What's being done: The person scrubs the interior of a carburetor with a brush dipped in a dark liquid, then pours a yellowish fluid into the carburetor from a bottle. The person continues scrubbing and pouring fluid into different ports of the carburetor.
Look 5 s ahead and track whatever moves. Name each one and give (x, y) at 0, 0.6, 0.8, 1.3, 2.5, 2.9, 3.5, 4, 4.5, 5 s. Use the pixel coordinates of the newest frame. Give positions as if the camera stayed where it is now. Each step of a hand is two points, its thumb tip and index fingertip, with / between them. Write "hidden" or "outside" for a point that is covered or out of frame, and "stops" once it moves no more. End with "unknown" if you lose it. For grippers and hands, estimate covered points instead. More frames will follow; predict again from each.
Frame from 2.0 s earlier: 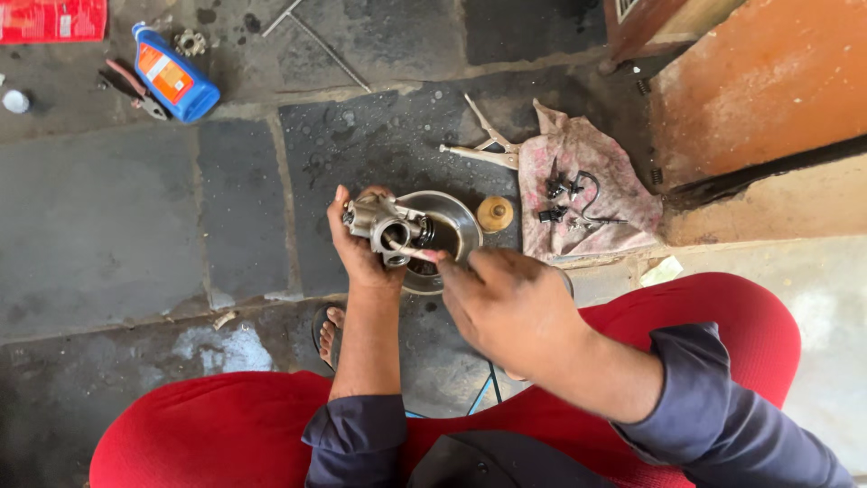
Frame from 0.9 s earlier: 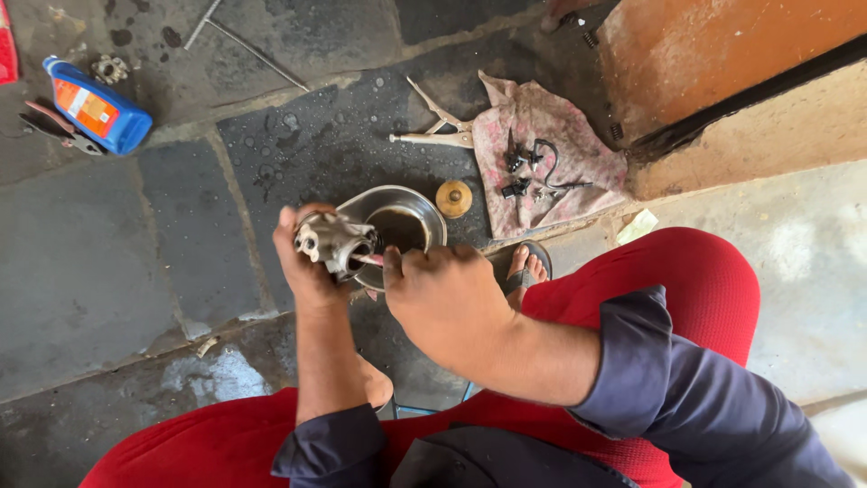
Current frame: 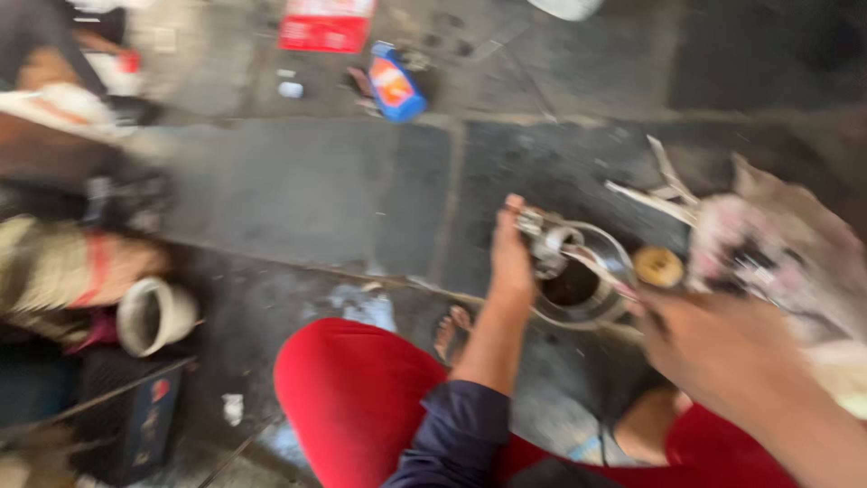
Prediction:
silver metal carburetor: (546, 241) (588, 155) (566, 141) (562, 93) (580, 62) (534, 89) (637, 67) (632, 80) (590, 104) (615, 99)
pink and white toothbrush: (610, 278) (720, 138) (720, 78) (701, 125) (730, 139) (742, 192) (728, 220) (841, 101) outside outside
left hand: (513, 199)/(539, 213) (536, 82)/(579, 111) (523, 58)/(574, 96) outside/(575, 41) outside/(570, 28) (462, 14)/(521, 32) outside/(623, 28) outside/(629, 36) (518, 16)/(587, 53) (538, 13)/(609, 34)
right hand: (640, 314)/(631, 287) (785, 201)/(759, 137) (825, 191)/(769, 88) (772, 155)/(769, 198) (780, 133)/(702, 207) (799, 234)/(811, 249) (786, 238)/(766, 231) outside/(846, 108) outside outside

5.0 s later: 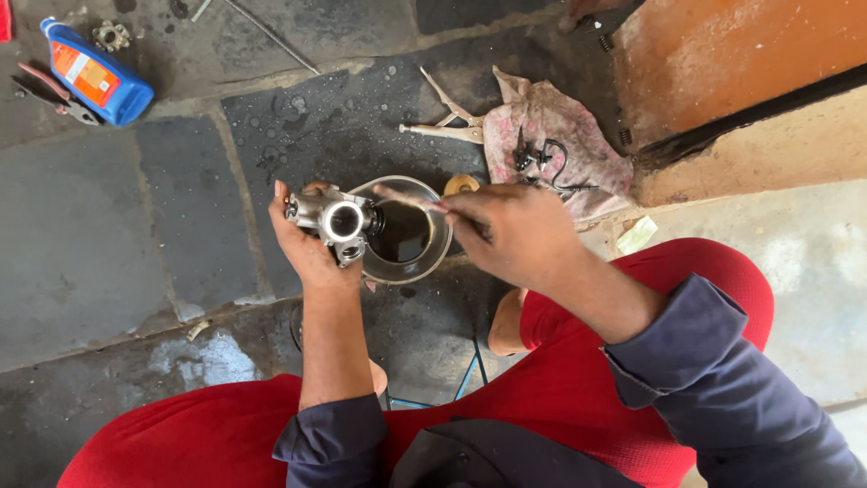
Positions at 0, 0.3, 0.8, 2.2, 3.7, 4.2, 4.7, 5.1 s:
silver metal carburetor: (335, 220) (333, 218) (338, 225) (352, 274) (309, 261) (288, 285) (277, 270) (329, 275)
pink and white toothbrush: (431, 205) (421, 199) (422, 188) (444, 203) (420, 244) (413, 252) (420, 334) (381, 315)
left hand: (271, 188)/(315, 191) (268, 183)/(321, 180) (273, 191)/(336, 191) (247, 236)/(348, 242) (244, 239)/(301, 224) (208, 269)/(270, 252) (215, 262)/(257, 240) (250, 259)/(317, 244)
right hand: (450, 217)/(447, 205) (446, 219)/(442, 204) (419, 227)/(418, 221) (438, 268)/(426, 251) (440, 274)/(436, 259) (422, 274)/(419, 270) (456, 365)/(434, 334) (410, 371)/(388, 318)

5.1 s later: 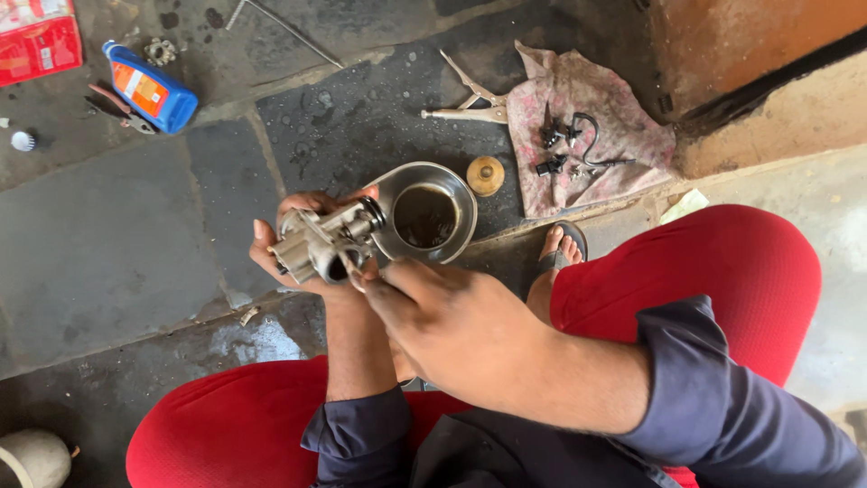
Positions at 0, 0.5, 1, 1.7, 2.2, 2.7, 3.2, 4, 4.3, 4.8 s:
silver metal carburetor: (325, 240) (335, 226) (346, 223) (357, 216) (365, 215) (380, 211) (393, 210) (358, 211) (375, 207) (405, 185)
pink and white toothbrush: (358, 272) (394, 263) (389, 264) (397, 250) (406, 237) (407, 231) (419, 230) (413, 227) (418, 224) (434, 207)
left hand: (248, 225)/(310, 208) (272, 214)/(317, 193) (291, 207)/(330, 198) (308, 196)/(343, 188) (320, 197)/(352, 187) (328, 199)/(366, 188) (345, 187)/(384, 177) (312, 196)/(352, 185) (327, 190)/(370, 176) (356, 173)/(387, 159)
right hand: (391, 330)/(364, 275) (430, 299)/(415, 269) (418, 307)/(409, 274) (434, 297)/(418, 255) (427, 262)/(422, 243) (438, 259)/(419, 232) (429, 250)/(428, 228) (437, 254)/(431, 226) (430, 238)/(430, 236) (431, 213)/(431, 209)

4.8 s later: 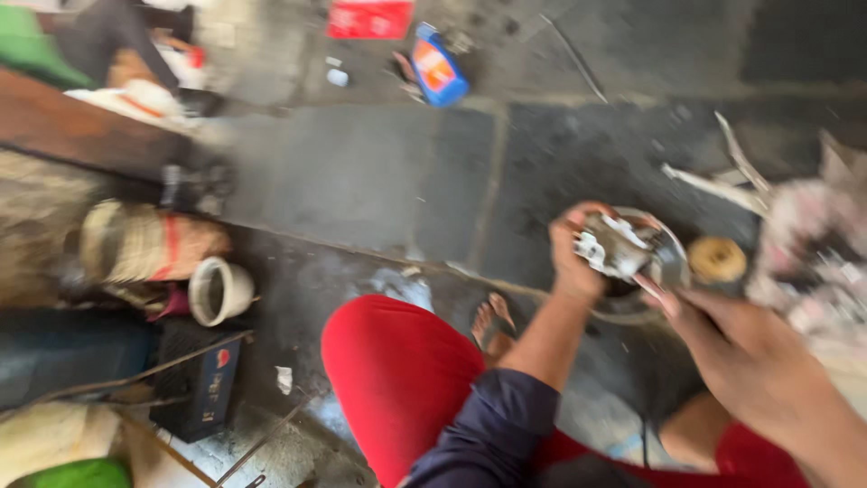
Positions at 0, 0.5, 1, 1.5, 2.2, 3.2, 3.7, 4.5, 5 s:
silver metal carburetor: (614, 245) (585, 231) (581, 260) (589, 255) (569, 255) (558, 250) (564, 249) (556, 246) (559, 235)
pink and white toothbrush: (653, 290) (633, 289) (612, 324) (652, 319) (760, 294) (625, 328) (629, 309) (620, 266) (620, 253)
left hand: (570, 212)/(608, 212) (541, 198)/(577, 195) (536, 225)/(575, 224) (546, 219)/(582, 221) (531, 209)/(577, 215) (487, 213)/(568, 215) (513, 208)/(559, 221) (519, 204)/(542, 222) (512, 207)/(556, 208)
right hand: (649, 296)/(644, 289) (646, 313)/(641, 290) (614, 356)/(613, 319) (672, 353)/(701, 362) (801, 338)/(804, 339) (647, 395)/(653, 347) (657, 366)/(655, 324) (653, 296)/(635, 281) (650, 272)/(638, 245)

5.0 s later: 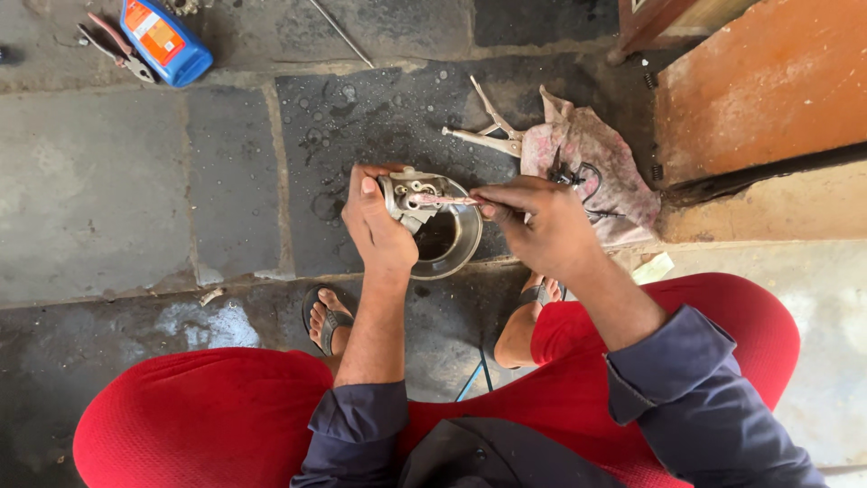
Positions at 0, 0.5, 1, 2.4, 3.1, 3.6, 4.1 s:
silver metal carburetor: (410, 198) (394, 192) (353, 189) (387, 184) (313, 137) (318, 134) (239, 131)
pink and white toothbrush: (463, 201) (455, 213) (445, 230) (452, 245) (454, 203) (425, 227) (413, 191)
left hand: (360, 180)/(398, 173) (338, 176)/(370, 173) (288, 168)/(351, 148) (315, 169)/(366, 151) (243, 144)/(315, 96) (281, 125)/(309, 104) (280, 158)/(191, 78)
right hand: (489, 211)/(475, 190) (481, 226)/(472, 210) (459, 243)/(458, 240) (454, 248)/(449, 257) (478, 217)/(491, 223) (440, 226)/(442, 230) (425, 203)/(431, 192)

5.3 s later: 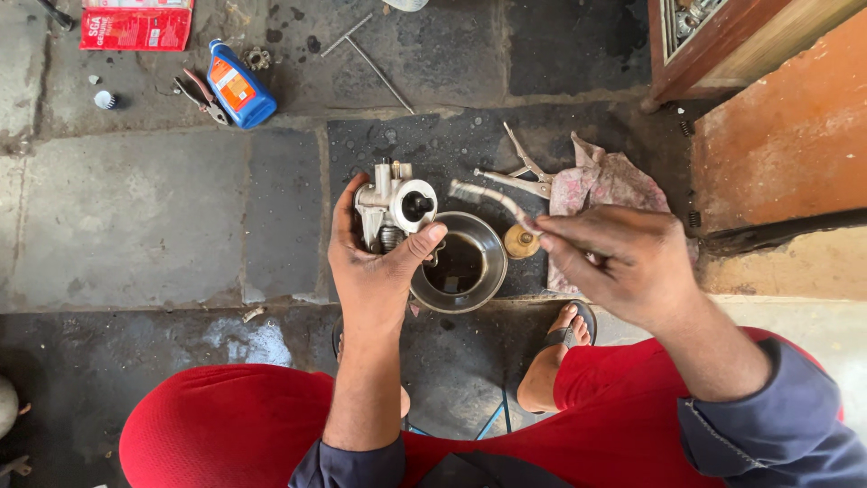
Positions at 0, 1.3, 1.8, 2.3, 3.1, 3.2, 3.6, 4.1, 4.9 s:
silver metal carburetor: (398, 210) (364, 245) (352, 272) (364, 275) (379, 235) (375, 238) (395, 247) (415, 252) (417, 252)
pink and white toothbrush: (526, 220) (467, 291) (477, 266) (480, 270) (456, 263) (456, 263) (456, 263) (456, 263) hidden
yellow squeeze bottle: (522, 241) (522, 241) (522, 241) (522, 241) (522, 241) (518, 236) (504, 214) (508, 226) (487, 241)
left hand: (435, 226)/(375, 176) (385, 295)/(352, 188) (374, 303)/(334, 239) (367, 294)/(350, 256) (399, 269)/(369, 202) (397, 269)/(363, 204) (410, 281)/(384, 215) (411, 276)/(415, 216) (413, 282)/(418, 216)
right hand: (543, 239)/(541, 218) (499, 303)/(483, 273) (511, 263)/(490, 245) (505, 283)/(490, 263) (493, 251)/(493, 243) (499, 260)/(501, 249) (492, 210)/(520, 214) (478, 272)/(513, 194) (461, 287)/(511, 195)

